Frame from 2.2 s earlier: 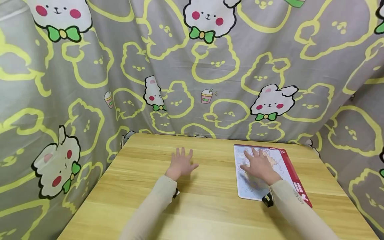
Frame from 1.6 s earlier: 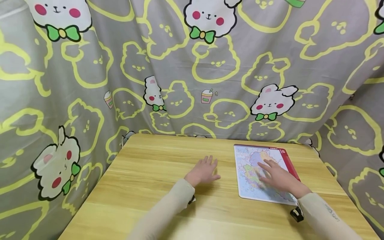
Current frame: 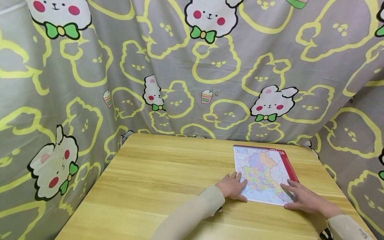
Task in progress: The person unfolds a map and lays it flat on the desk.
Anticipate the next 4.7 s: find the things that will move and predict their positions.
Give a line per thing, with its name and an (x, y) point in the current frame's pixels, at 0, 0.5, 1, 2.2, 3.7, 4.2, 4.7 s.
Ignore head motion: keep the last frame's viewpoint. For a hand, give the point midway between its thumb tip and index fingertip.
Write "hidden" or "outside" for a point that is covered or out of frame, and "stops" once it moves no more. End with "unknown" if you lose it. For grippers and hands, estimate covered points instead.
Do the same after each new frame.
folding map with red border: (266, 175) (263, 174) (254, 173) (232, 170) (216, 169) (214, 169) (212, 169)
right hand: (284, 198) (281, 198) (271, 195) (249, 191) (233, 190) unknown

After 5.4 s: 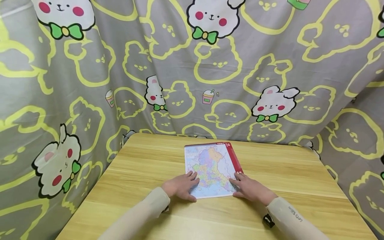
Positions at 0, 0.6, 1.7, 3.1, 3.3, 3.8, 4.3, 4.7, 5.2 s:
right hand: (232, 188) (235, 187) (236, 183) (238, 176) (238, 175) (238, 174) (235, 181) (227, 191) (219, 202)

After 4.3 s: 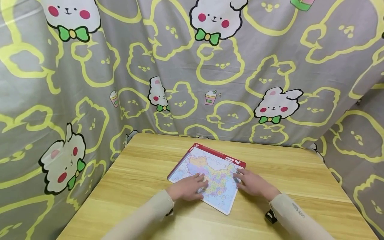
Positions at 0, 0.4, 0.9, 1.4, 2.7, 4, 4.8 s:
left hand: (207, 192) (197, 183) (189, 180) unknown
right hand: (236, 181) (228, 192) (220, 203) (218, 206) (223, 200) (228, 194) unknown

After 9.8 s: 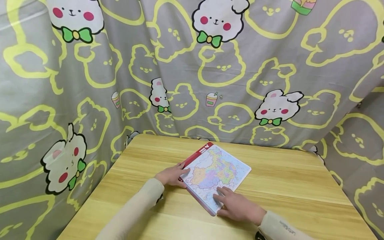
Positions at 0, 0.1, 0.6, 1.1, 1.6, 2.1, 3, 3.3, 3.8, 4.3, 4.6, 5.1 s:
folding map with red border: (212, 175) (212, 175) (212, 175) (212, 174) (212, 173) (213, 173) (216, 172) (215, 171) (215, 168) (216, 165) stops
right hand: (216, 205) (214, 207) (211, 209) (214, 208) (218, 207) (221, 204) (226, 198) (227, 195) (227, 191) (228, 188) stops

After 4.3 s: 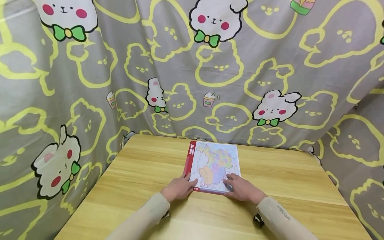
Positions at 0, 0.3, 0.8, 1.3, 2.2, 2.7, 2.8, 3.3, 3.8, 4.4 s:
right hand: (225, 189) (226, 188) (225, 188) (215, 187) (197, 185) (196, 185) (196, 185) (197, 185) (198, 184) (202, 180)

